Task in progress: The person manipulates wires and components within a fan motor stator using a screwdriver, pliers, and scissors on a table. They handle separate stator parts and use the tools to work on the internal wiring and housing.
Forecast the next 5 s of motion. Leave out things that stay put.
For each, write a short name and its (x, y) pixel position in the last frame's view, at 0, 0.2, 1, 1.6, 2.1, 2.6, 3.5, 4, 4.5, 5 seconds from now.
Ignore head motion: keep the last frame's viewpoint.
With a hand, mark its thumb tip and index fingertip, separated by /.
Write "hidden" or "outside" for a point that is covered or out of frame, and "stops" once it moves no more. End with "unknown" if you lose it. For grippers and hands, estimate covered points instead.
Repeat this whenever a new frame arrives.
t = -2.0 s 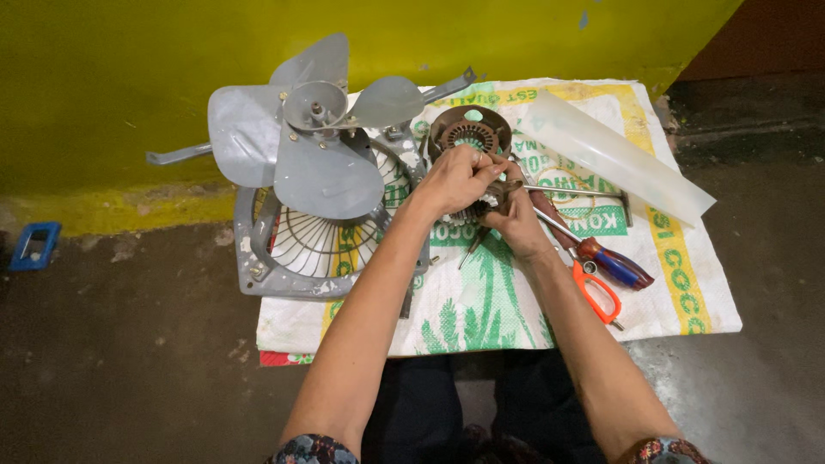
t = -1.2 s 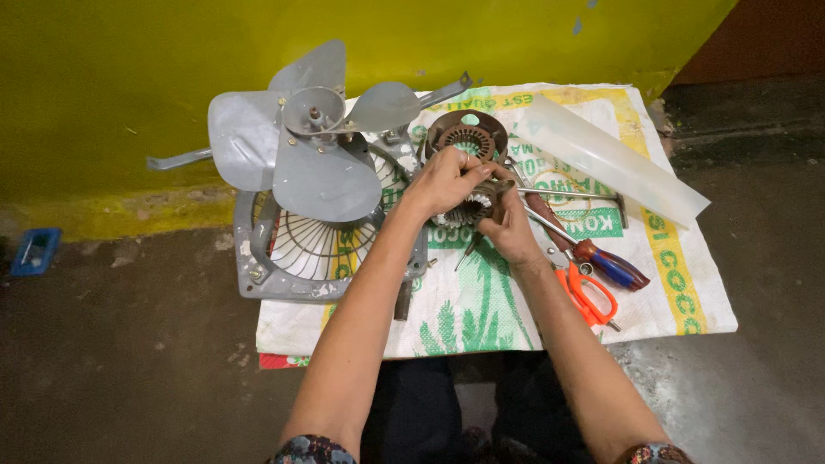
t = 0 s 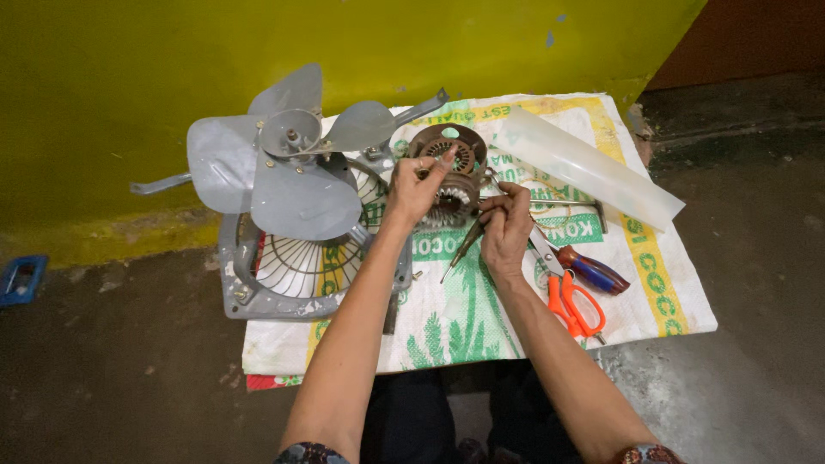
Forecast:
left hand: (450, 157)/(443, 175) (457, 157)/(440, 160) (431, 156)/(421, 149) (472, 318)/(453, 291) (440, 295)/(442, 288) (428, 285)/(426, 268) (421, 284)/(419, 250) (435, 266)/(439, 257) (428, 269)/(431, 246) (428, 269)/(428, 241)
right hand: (502, 211)/(500, 188) (503, 211)/(501, 187) (504, 211)/(501, 186) (501, 242)/(498, 227) (465, 245)/(468, 235) (423, 256)/(419, 232) (488, 245)/(485, 238) (452, 265)/(454, 244) (451, 269)/(467, 253) (462, 259)/(467, 256)

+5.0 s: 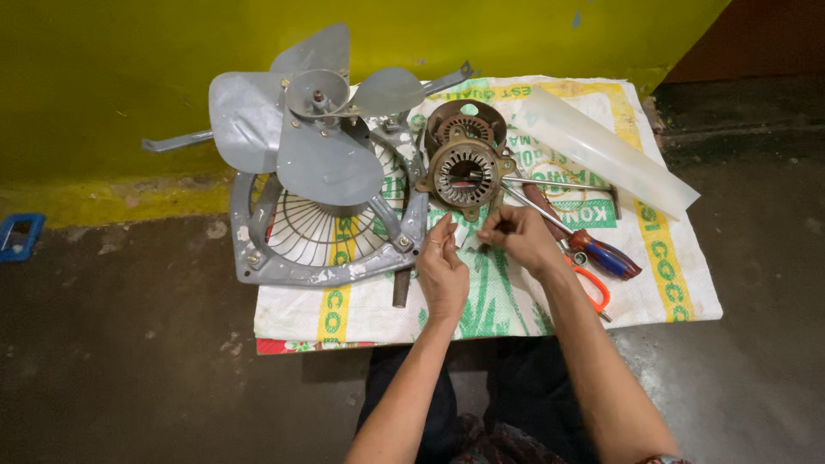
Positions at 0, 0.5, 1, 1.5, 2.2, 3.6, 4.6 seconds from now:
orange-handled scissors: (583, 281) (583, 281) (583, 281) (583, 281) (583, 281) (556, 265) (519, 231)
small white insulation paper piece: (460, 236) (463, 237) (466, 235) (473, 233) (469, 232) hidden (463, 213)
left hand: (446, 243)/(448, 214) (462, 241)/(448, 209) (458, 242)/(449, 207) (465, 235)/(465, 221) (462, 230)/(461, 233) (459, 231)/(456, 212) (456, 222)/(458, 208)
right hand: (478, 235)/(483, 233) (469, 231)/(476, 233) (475, 232)/(477, 223) (480, 224)/(486, 222) (500, 213)/(497, 206) (515, 228)/(520, 195) (521, 262)/(529, 243)

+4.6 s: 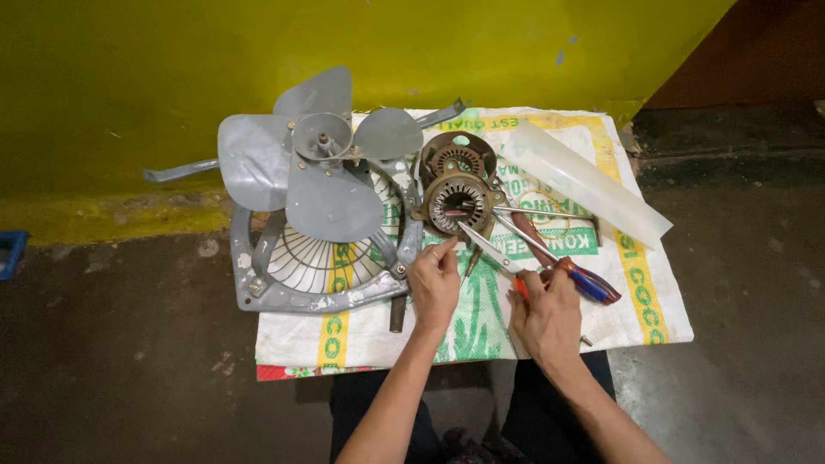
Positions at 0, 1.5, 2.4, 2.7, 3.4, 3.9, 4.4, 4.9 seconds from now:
orange-handled scissors: (520, 277) (488, 281) (485, 278) (486, 278) (486, 279) (488, 279) (503, 278) (512, 268)
small white insulation paper piece: (459, 242) (453, 222) (456, 222) (458, 222) (462, 225) (464, 229) (466, 233) (456, 227)
left hand: (453, 251)/(454, 237) (451, 230)/(451, 214) (455, 231)/(454, 216) (456, 230)/(455, 216) (460, 233)/(458, 220) (463, 236)/(461, 224) (466, 237)/(465, 225) (451, 220)/(454, 214)
right hand: (514, 291)/(522, 274) (485, 321)/(494, 279) (484, 313)/(488, 275) (490, 318)/(490, 278) (493, 317)/(491, 279) (492, 315)/(492, 278) (497, 310)/(506, 278) (484, 286)/(501, 274)

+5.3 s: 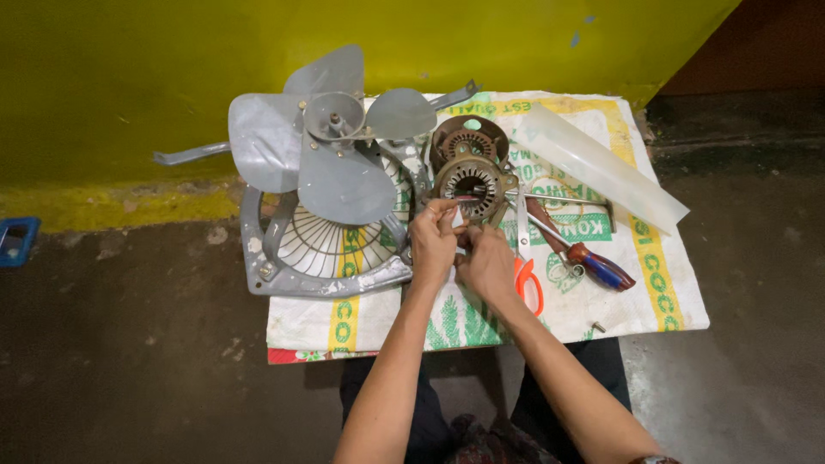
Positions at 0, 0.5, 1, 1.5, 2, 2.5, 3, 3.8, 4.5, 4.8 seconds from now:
small white insulation paper piece: (458, 218) (478, 228) (482, 233) (483, 239) (483, 239) (483, 238) (484, 240) (484, 241) (478, 234) (475, 228)
left hand: (449, 214)/(457, 205) (464, 226)/(476, 209) (471, 234)/(474, 215) (474, 236)/(481, 222) (483, 247)/(484, 226) (483, 249)/(480, 218) (484, 246)/(482, 217) (484, 244)/(478, 218) (483, 241)/(480, 217) (478, 237)/(474, 219)
right hand: (460, 256)/(463, 238) (485, 233)/(486, 219) (488, 240)/(492, 224) (487, 232)/(488, 229) (487, 235)/(488, 231) (489, 232)/(489, 225) (489, 233)/(496, 224) (487, 234)/(491, 220) (486, 227)/(490, 214) (486, 222)/(489, 209)

